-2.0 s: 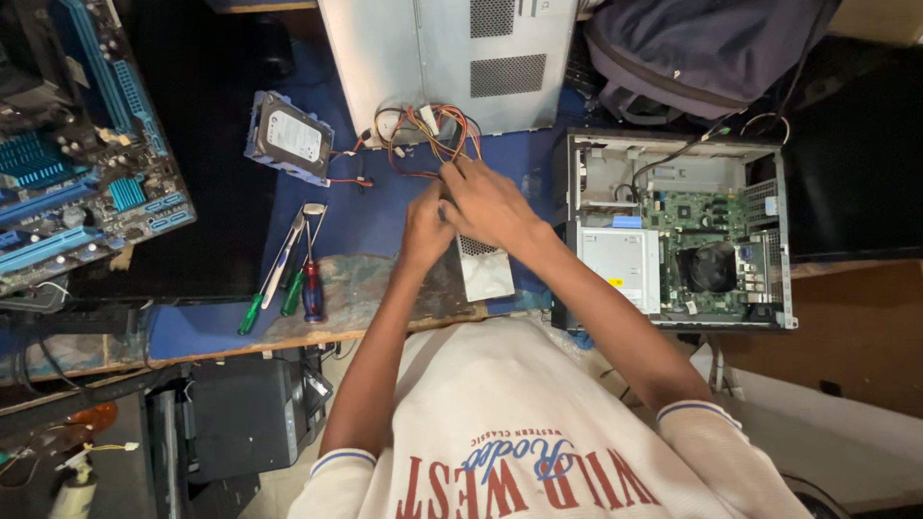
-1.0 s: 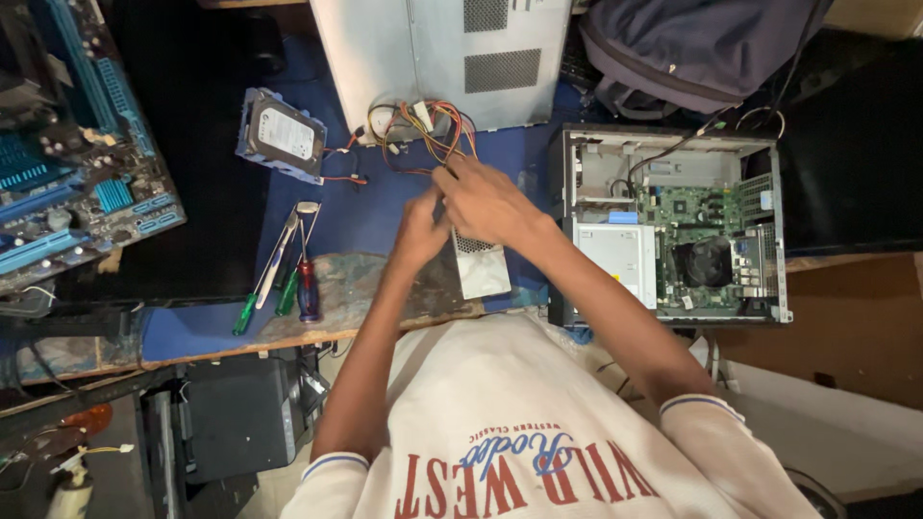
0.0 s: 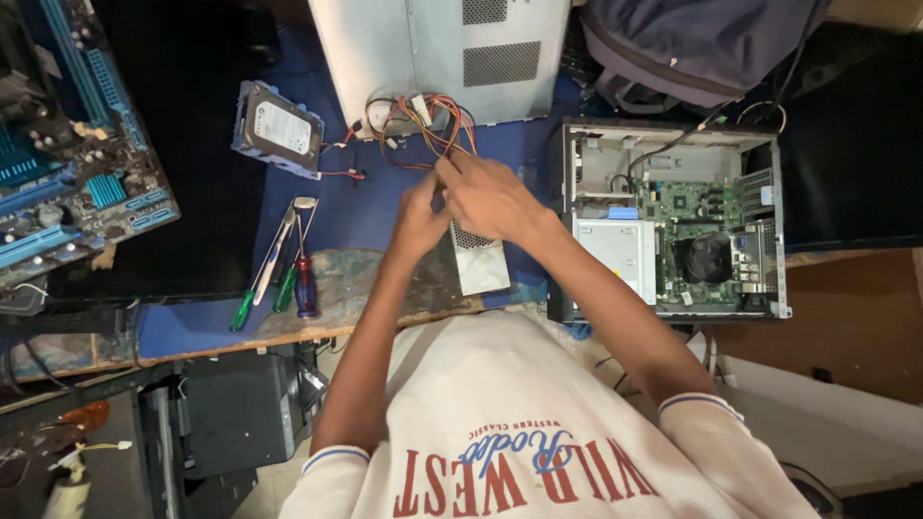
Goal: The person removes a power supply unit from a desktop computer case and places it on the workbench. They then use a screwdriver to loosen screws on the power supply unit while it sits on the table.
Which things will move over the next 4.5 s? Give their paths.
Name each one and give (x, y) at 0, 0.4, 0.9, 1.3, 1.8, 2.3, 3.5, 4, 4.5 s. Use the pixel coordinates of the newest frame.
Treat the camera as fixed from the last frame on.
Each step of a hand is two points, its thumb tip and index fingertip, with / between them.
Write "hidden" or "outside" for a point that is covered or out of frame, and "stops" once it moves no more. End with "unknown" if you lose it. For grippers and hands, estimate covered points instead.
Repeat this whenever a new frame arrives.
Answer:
left hand: (452, 194)/(448, 172) (451, 201)/(443, 176) (447, 190)/(438, 173) (447, 198)/(443, 178) (443, 206)/(445, 192) stops
right hand: (450, 193)/(450, 174) (434, 195)/(447, 174) (435, 187)/(447, 164) (439, 186)/(442, 164) (442, 185)/(445, 164) (446, 186)/(438, 164) (430, 190)/(445, 163) (436, 188)/(442, 166) (428, 195)/(438, 167)

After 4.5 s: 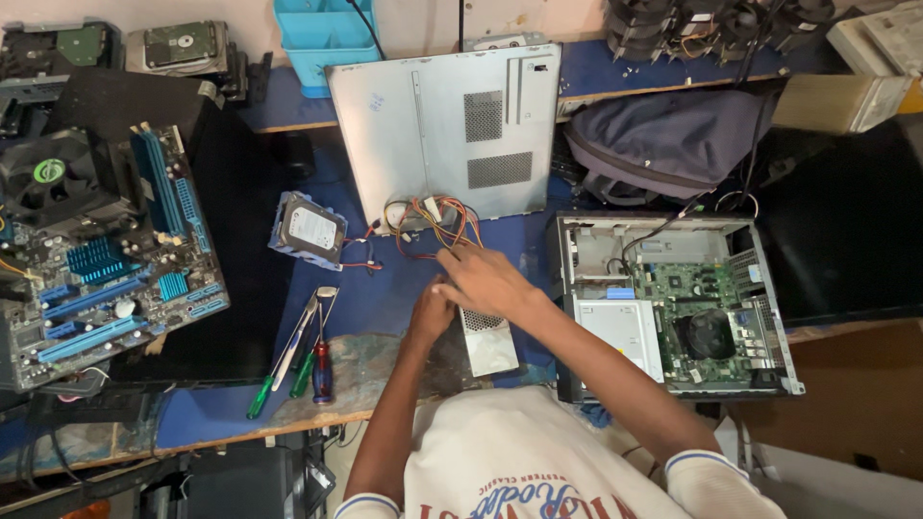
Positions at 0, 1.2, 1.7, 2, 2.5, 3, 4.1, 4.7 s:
right hand: (441, 287)/(450, 262) (445, 290)/(450, 262) (445, 293)/(450, 261) (455, 286)/(450, 262) (456, 289)/(451, 270) (455, 289)/(448, 268) (553, 276)/(567, 267) (562, 285)/(574, 278)

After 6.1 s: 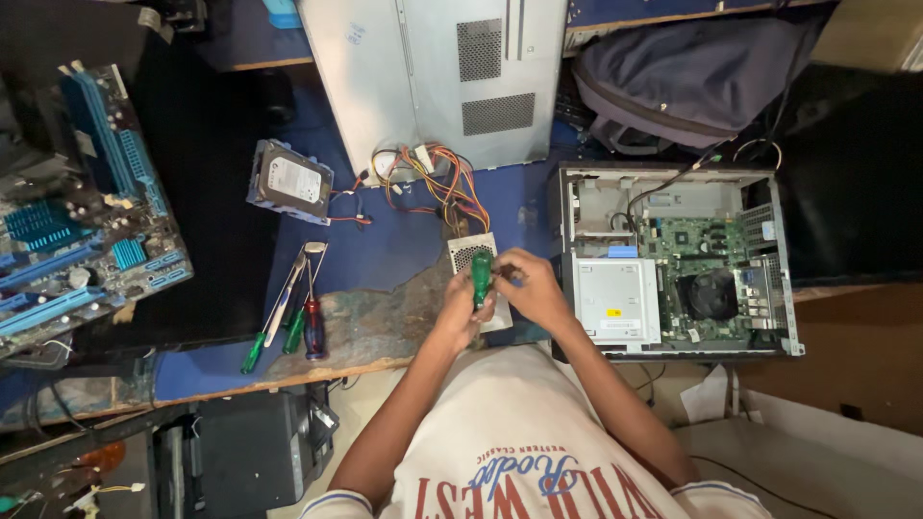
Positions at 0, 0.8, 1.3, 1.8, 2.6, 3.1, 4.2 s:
green-handled screwdriver: (482, 280) (427, 272) (391, 285) (425, 280) (557, 237) (544, 236) hidden
left hand: (484, 273)/(493, 273) (424, 268)/(430, 268) (389, 282)/(400, 277) (414, 274)/(423, 277) (439, 311)/(437, 309) (443, 326)/(441, 323) (486, 268)/(467, 229)
right hand: (499, 279)/(496, 267) (599, 82)/(598, 78) outside (479, 196)/(476, 182) (570, 219)/(582, 219) (558, 221)/(570, 221) (488, 217)/(507, 206)

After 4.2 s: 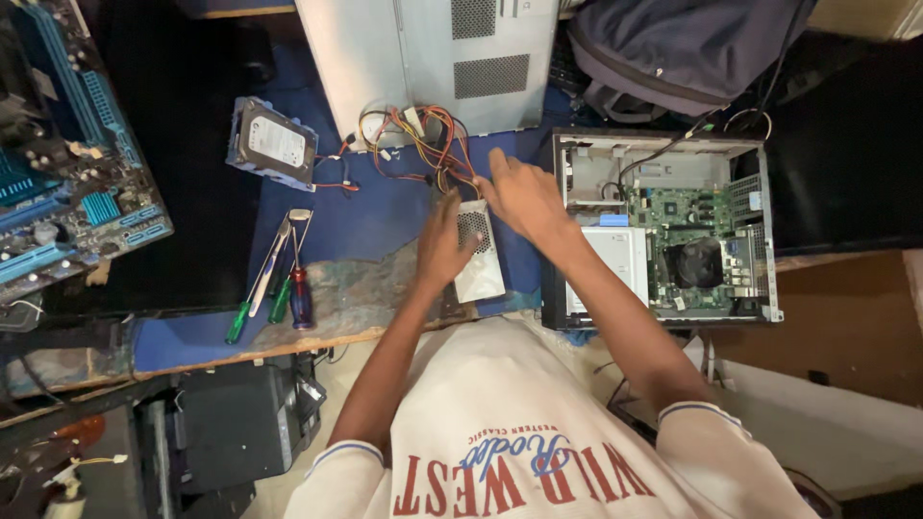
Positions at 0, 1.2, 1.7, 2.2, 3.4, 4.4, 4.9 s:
left hand: (478, 235)/(458, 195) (487, 194)/(486, 185) (486, 192)/(487, 180) (496, 184)/(494, 163) (488, 191)/(484, 177) (491, 192)/(486, 178) (482, 188)/(479, 171)

